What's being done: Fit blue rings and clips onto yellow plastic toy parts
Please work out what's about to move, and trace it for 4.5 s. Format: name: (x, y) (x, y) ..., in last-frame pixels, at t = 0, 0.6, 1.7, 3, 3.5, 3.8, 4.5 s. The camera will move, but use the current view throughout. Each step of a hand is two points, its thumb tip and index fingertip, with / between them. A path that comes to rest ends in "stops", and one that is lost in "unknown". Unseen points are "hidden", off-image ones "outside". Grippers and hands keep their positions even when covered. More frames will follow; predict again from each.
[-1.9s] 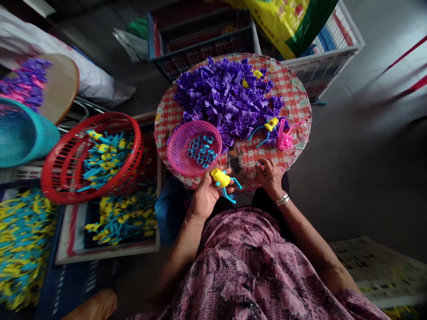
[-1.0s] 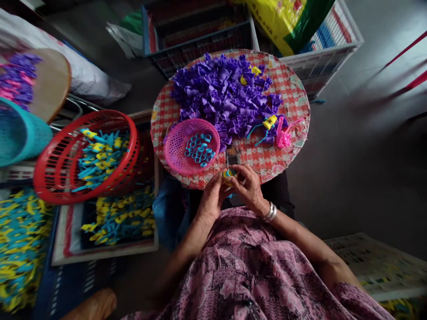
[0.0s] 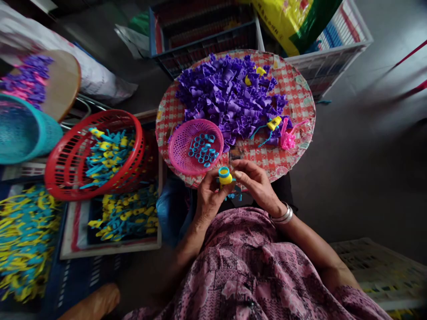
right hand: (233, 174)/(229, 165) (241, 173)/(230, 168) (224, 182)/(230, 179) (231, 166)/(220, 174) (229, 169)/(226, 179) (223, 180)/(219, 174) (224, 186)/(219, 180)

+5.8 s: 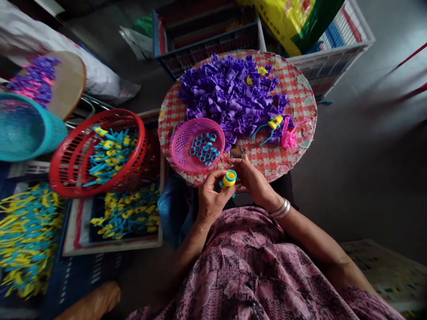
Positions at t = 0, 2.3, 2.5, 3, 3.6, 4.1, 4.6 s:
yellow toy figure with blue legs: (229, 181) (233, 186) (236, 190) (245, 199) (243, 193) (240, 190) (238, 183)
small blue ring: (231, 176) (234, 179) (241, 185) (244, 187) (250, 189) (242, 183) (237, 172)
left hand: (239, 183)/(229, 175) (242, 191)/(236, 178) (246, 194)/(240, 183) (248, 198)/(248, 193) (252, 195)/(248, 187) (248, 197)/(243, 183) (241, 179)/(238, 175)
right hand: (243, 152)/(225, 163) (237, 164)/(226, 181) (240, 151)/(228, 162) (234, 177)/(231, 174) (240, 153)/(230, 167) (239, 159)/(230, 167) (243, 167)/(237, 164)

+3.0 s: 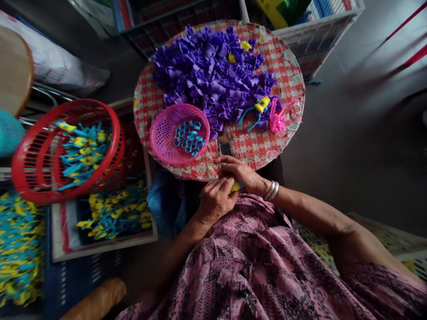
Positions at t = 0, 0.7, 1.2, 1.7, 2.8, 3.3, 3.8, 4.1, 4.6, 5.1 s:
yellow toy figure with blue legs: (234, 187) (231, 181) (227, 178) (225, 171) (223, 150) (224, 155) (221, 152) (220, 153) (224, 176) (211, 170)
small blue ring: (232, 174) (237, 176) (228, 170) (223, 160) hidden hidden hidden hidden (216, 166) (206, 160)
left hand: (238, 186)/(237, 180) (240, 182)/(236, 174) (235, 185)/(230, 170) (227, 166)/(225, 163) (224, 149)/(225, 150) (224, 150)/(224, 150) (224, 148)/(224, 152) (222, 157)/(216, 146) (229, 189)/(210, 162) (212, 178)/(198, 159)
right hand: (220, 165)/(217, 162) (223, 139)/(215, 155) (223, 145)/(214, 155) (230, 154)/(223, 151) (218, 140)/(217, 138) (222, 143)/(218, 141) (220, 144)/(218, 142) (210, 154)/(219, 135) (219, 198)/(212, 146) (229, 165)/(223, 153)

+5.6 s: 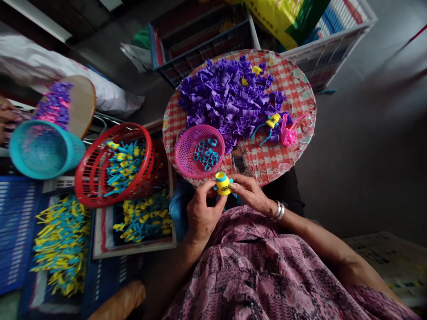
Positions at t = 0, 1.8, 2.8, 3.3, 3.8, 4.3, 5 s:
yellow toy figure with blue legs: (223, 187) (232, 173) (234, 169) (226, 173) (215, 180) (196, 191) (198, 186)
small blue ring: (221, 177) hidden hidden hidden hidden (208, 186) (208, 180)
left hand: (223, 191)/(215, 183) (232, 169)/(232, 171) unknown
right hand: (229, 186)/(219, 183) (228, 162)/(231, 165) (232, 159)/(230, 155) (230, 159)/(230, 153) (247, 158)/(245, 159) (253, 171)/(251, 171) (252, 171)/(250, 172)

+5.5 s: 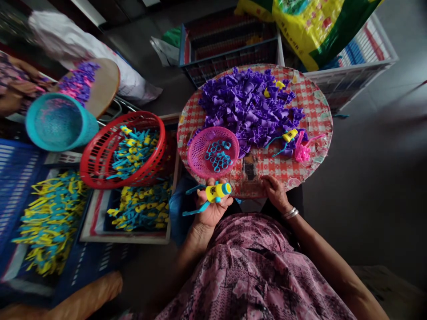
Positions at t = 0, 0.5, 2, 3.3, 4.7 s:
yellow toy figure with blue legs: (215, 193) (217, 197) (238, 198) (193, 183) hidden
small blue ring: (226, 188) (229, 195) (237, 192) (186, 175) hidden
yellow toy figure with blue legs: (290, 136) (290, 136) (290, 136) (290, 136) (281, 138)
left hand: (202, 187)/(213, 186) (204, 198)/(213, 191) (242, 195)/(235, 193) (185, 173)/(183, 172) (244, 187)/(240, 187)
right hand: (263, 181)/(260, 181) (263, 181)/(259, 180) (230, 205)/(234, 197) (246, 196)/(246, 188) (282, 145)/(284, 136)

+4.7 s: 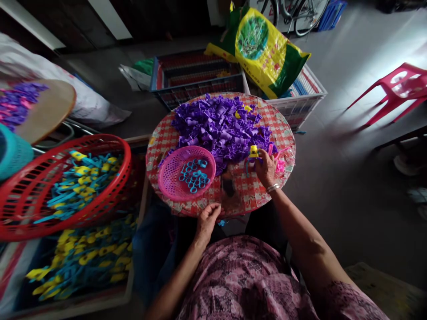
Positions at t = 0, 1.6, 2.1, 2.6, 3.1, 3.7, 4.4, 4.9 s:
yellow toy figure with blue legs: (254, 154) (201, 225) (194, 218) (203, 214) (205, 217) (202, 216) (202, 215) (212, 216)
small blue ring: hidden (199, 165) (236, 181) (245, 188) (245, 187) (245, 188) (244, 187) (244, 191)
left hand: (223, 205)/(220, 206) (211, 220)/(212, 214) (208, 216)/(208, 209) (214, 218)/(210, 207) (214, 217)/(207, 208) (205, 212)/(208, 205) (211, 218)/(211, 203) (218, 218)/(219, 207)
right hand: (256, 160)/(257, 151) (191, 178)/(191, 171) (234, 181)/(232, 179) (244, 190)/(243, 186) (243, 190)/(243, 185) (243, 190)/(243, 185) (242, 191)/(243, 181) (238, 193)/(239, 189)

